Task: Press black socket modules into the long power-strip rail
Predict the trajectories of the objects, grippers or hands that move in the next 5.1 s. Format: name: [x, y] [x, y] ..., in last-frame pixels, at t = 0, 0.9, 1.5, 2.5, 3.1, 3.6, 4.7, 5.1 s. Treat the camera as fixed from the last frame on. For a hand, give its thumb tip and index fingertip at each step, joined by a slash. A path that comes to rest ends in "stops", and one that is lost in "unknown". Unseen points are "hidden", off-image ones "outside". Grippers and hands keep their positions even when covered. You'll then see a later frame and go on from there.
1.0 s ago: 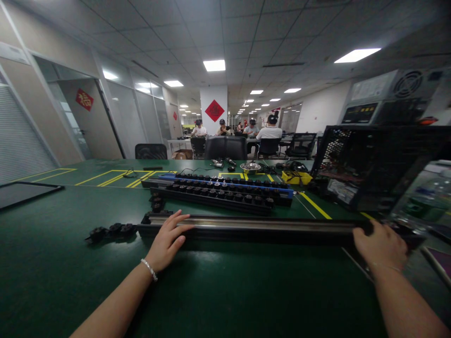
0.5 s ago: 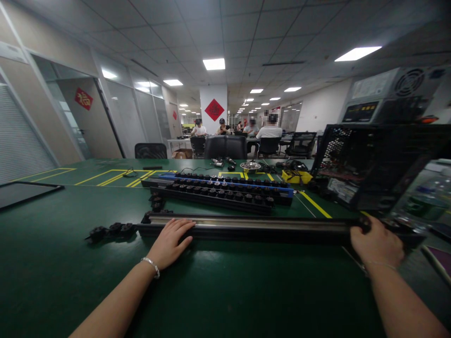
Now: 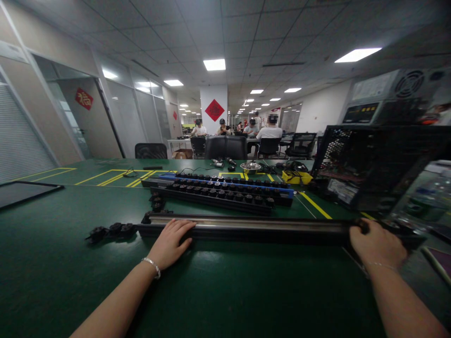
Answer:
black socket module: [362, 226] [350, 225] [333, 225] [325, 225] [325, 227] [322, 228] [278, 224] [272, 224]
left hand: [190, 238]/[196, 225] [189, 239]/[196, 225] [188, 238]/[196, 225] [189, 239]/[195, 225] [196, 240]/[200, 223] [253, 246]/[246, 223] [273, 258]/[284, 235] [275, 257]/[284, 233]
right hand: [356, 224]/[363, 222] [351, 222]/[353, 222] [344, 223]/[342, 224] [340, 224]/[333, 225] [339, 229]/[333, 227] [328, 234]/[326, 224] [302, 249]/[285, 224] [298, 253]/[277, 228]

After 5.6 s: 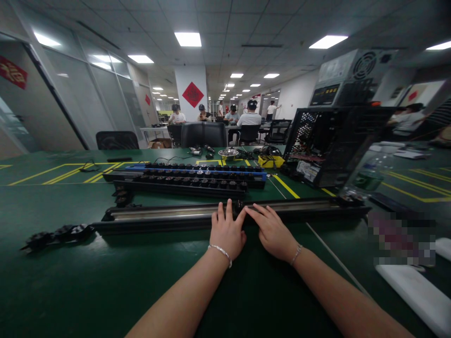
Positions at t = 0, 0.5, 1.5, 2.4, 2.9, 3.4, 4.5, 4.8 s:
black socket module: [239, 206] [238, 206] [234, 207] [219, 207] [215, 208] [213, 209] [198, 209] [192, 209]
left hand: [243, 233]/[246, 207] [240, 232]/[245, 209] [238, 230]/[241, 208] [225, 228]/[226, 209] [221, 229]/[222, 209] [220, 229]/[221, 209] [203, 229]/[205, 211] [197, 229]/[198, 211]
right hand: [264, 230]/[245, 210] [269, 224]/[258, 206] [269, 224]/[258, 208] [264, 218]/[258, 211] stops

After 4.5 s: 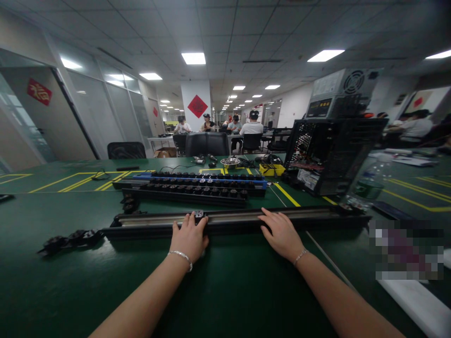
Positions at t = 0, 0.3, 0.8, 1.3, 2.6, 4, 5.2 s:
black socket module: [200, 216] [194, 217] [188, 218] [177, 218] [165, 218] [151, 219] [133, 220]
left hand: [204, 236]/[206, 219] [198, 236]/[200, 218] [191, 236]/[193, 219] [181, 236]/[183, 219] [168, 236]/[171, 219] [155, 237]/[157, 219] [133, 236]/[135, 221]

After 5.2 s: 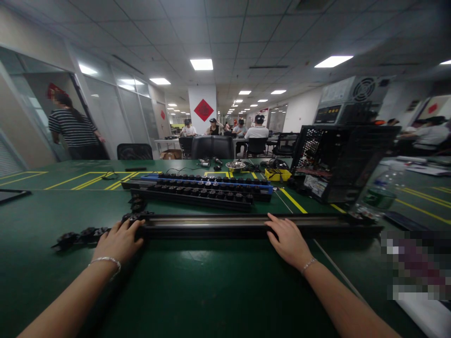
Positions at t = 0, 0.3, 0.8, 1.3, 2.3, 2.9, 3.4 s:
black socket module: [140, 220] [138, 220] [127, 221] [126, 221] [125, 222] [122, 222] [120, 221]
left hand: [140, 236]/[142, 221] [139, 235]/[141, 220] [129, 235]/[131, 221] [131, 238]/[132, 220] [135, 238]/[130, 219] [131, 234]/[129, 220] [127, 232]/[127, 217]

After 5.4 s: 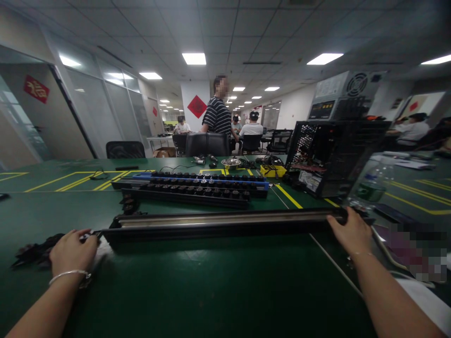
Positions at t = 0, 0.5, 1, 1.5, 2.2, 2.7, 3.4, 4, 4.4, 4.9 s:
black socket module: [341, 216] [339, 216] [340, 216] [338, 216] [333, 216] [326, 215] [315, 214] [309, 214] [305, 215] [299, 215]
left hand: [97, 232]/[93, 232] [144, 239]/[154, 226] [158, 242]/[162, 224] stops
right hand: [329, 213]/[346, 208] [329, 214]/[342, 208] [329, 214]/[346, 208] [328, 213]/[344, 208] [326, 215]/[330, 212] [324, 214]/[326, 210] [321, 215]/[320, 212] [317, 215]/[314, 212] [313, 215]/[310, 212] [305, 216]/[302, 211]

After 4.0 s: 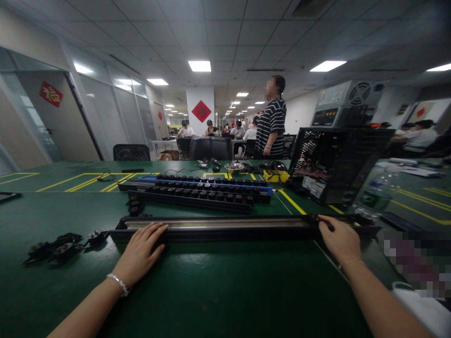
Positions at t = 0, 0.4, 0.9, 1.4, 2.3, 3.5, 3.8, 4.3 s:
black socket module: [314, 221] [309, 221] [303, 221] [296, 221] [282, 221] [266, 221] [264, 221] [259, 221]
right hand: [322, 222]/[318, 219] [317, 222]/[314, 218] [309, 222]/[306, 218] [303, 223]/[298, 218] [291, 225]/[286, 218] [275, 234]/[269, 219] [273, 234]/[269, 220] [268, 238]/[264, 220]

